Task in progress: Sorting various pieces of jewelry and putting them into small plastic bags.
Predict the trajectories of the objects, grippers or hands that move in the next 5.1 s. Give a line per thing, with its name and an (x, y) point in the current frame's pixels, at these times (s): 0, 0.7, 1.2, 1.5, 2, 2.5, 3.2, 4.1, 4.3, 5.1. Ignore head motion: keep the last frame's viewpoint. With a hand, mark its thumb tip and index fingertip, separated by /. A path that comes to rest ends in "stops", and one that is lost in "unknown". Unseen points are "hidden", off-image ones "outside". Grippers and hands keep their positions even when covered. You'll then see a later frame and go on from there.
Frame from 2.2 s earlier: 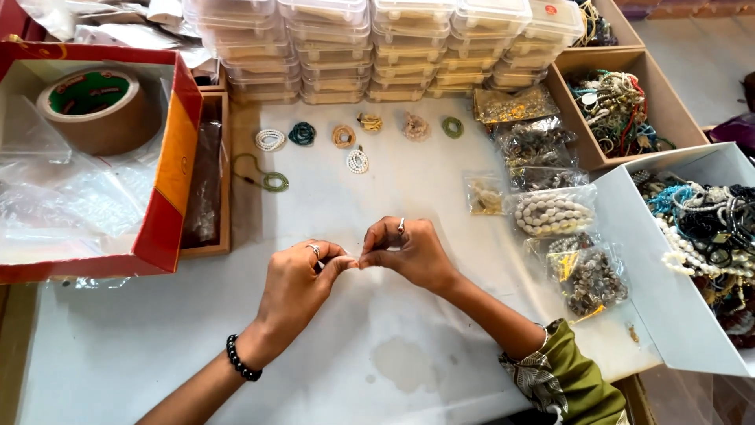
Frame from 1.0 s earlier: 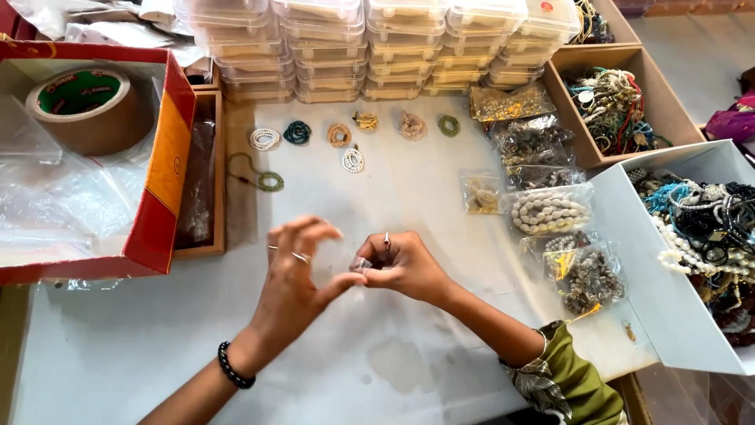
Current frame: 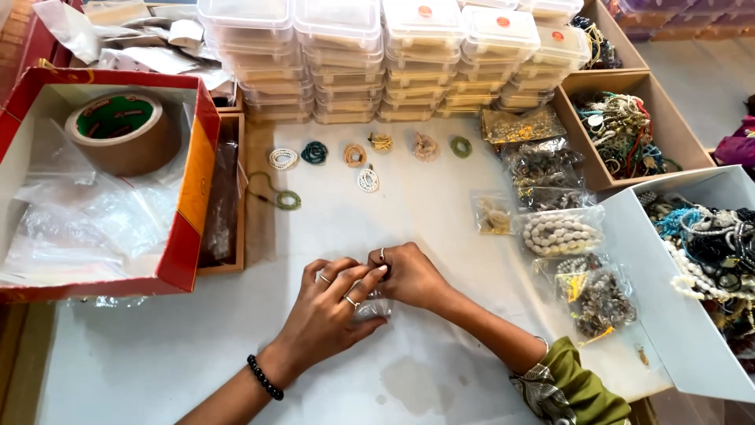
small clear zip bag: (372, 307) (344, 280) (338, 273) (337, 270) (340, 271) (341, 269) (333, 272) (371, 283) (384, 277) (492, 236)
coiled white bead strand: (368, 179) (368, 179) (366, 196) (370, 199) (364, 216) (356, 238) (335, 270) (371, 289) (389, 285) (492, 250)
left hand: (382, 324)/(381, 270) (370, 295)/(351, 248) (364, 290)/(340, 244) (362, 288)/(337, 243) (363, 288)/(339, 244) (364, 287)/(339, 243) (358, 286)/(331, 242) (349, 275)/(355, 276) (360, 282)/(351, 270) (335, 269)/(347, 260)
right hand: (371, 287)/(376, 275) (386, 190)/(385, 186) (370, 195)/(374, 185) (377, 190)/(379, 181) (380, 218)/(365, 209) (368, 227)/(358, 216) (351, 264)/(348, 246) (387, 279)/(382, 268) (393, 265)/(399, 245) (511, 234)/(508, 223)

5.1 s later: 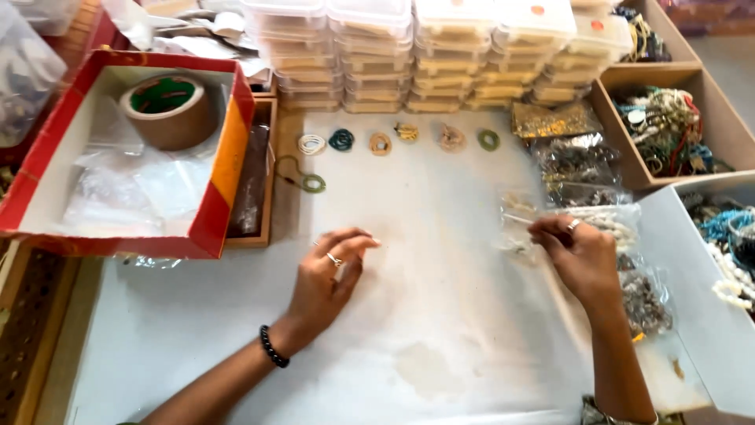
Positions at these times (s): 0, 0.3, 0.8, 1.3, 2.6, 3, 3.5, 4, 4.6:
small clear zip bag: hidden hidden (248, 218) (400, 271) (426, 265) (424, 258) (418, 271) (434, 293) (416, 283)
left hand: (359, 254)/(371, 245) (186, 147)/(157, 137) (251, 187)/(257, 174) (391, 258)/(388, 248) (413, 276)/(406, 271) (415, 279)/(408, 274) (403, 266)/(396, 263) (434, 319)/(435, 262) (430, 301)/(423, 256)
right hand: (539, 235)/(536, 224) (545, 228)/(544, 216) (486, 258)/(486, 226) (417, 270)/(414, 268) (428, 272)/(443, 268) (430, 263)/(431, 264) (435, 268)/(437, 267) (427, 283)/(450, 281) (433, 276)/(426, 262)

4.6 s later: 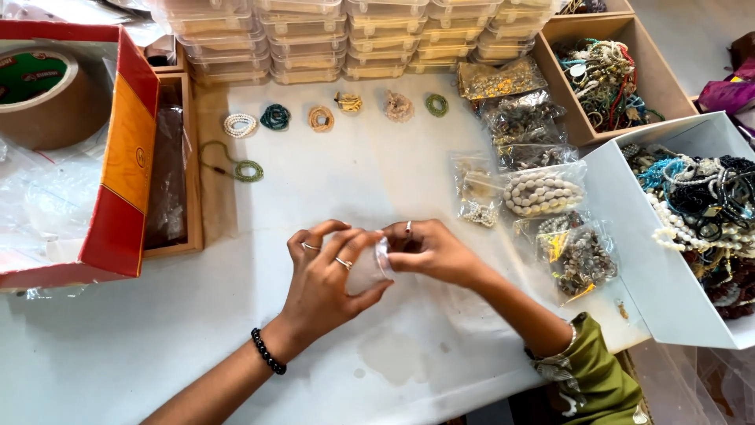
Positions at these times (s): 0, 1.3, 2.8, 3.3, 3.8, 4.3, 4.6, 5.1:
small clear zip bag: (370, 264) (347, 243) (349, 244) (347, 250) (343, 253) (368, 243) (371, 233) (374, 229)
coiled green bead strand: (436, 105) (427, 141) (362, 237) (353, 245) (341, 261) (371, 254) (378, 245) (378, 238)
left hand: (386, 283)/(374, 236) (373, 263)/(347, 216) (371, 262)/(340, 217) (374, 267)/(346, 221) (370, 265)/(345, 218) (345, 235)/(354, 230) (346, 236)/(336, 220) (363, 244)/(355, 221)
right hand: (389, 254)/(380, 241) (443, 138)/(454, 143) (380, 227)/(395, 235) (371, 242)/(366, 239) (368, 259)/(370, 245) (380, 227)/(375, 225) (391, 220)/(398, 218) (387, 235)/(383, 217)

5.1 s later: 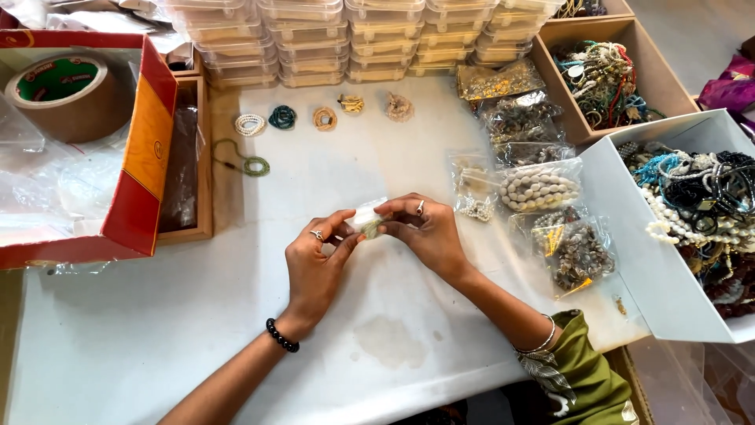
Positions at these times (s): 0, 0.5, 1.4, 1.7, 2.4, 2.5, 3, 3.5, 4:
small clear zip bag: (368, 220) (448, 212) (477, 211) stops
coiled green bead strand: (372, 228) (450, 215) (478, 213) stops
green bead necklace with dark tassel: (252, 165) (252, 165) (341, 220) (372, 239) (359, 223) (372, 235) (383, 251) (361, 237) (352, 230)
left hand: (360, 236)/(352, 214) (303, 207)/(295, 195) (292, 190)/(281, 191) (356, 234)/(360, 245) (326, 224)/(366, 215) (344, 233)/(371, 233) (383, 263)/(383, 269) (356, 232)/(363, 246) (329, 212)/(363, 220)
right hand: (383, 228)/(379, 210) (458, 198)/(451, 192) (406, 225)/(406, 201) (376, 249)/(363, 215) (389, 243)/(390, 201) (390, 243)/(387, 207) (384, 242)/(378, 216) (384, 246)/(389, 236) (385, 257)/(384, 253)

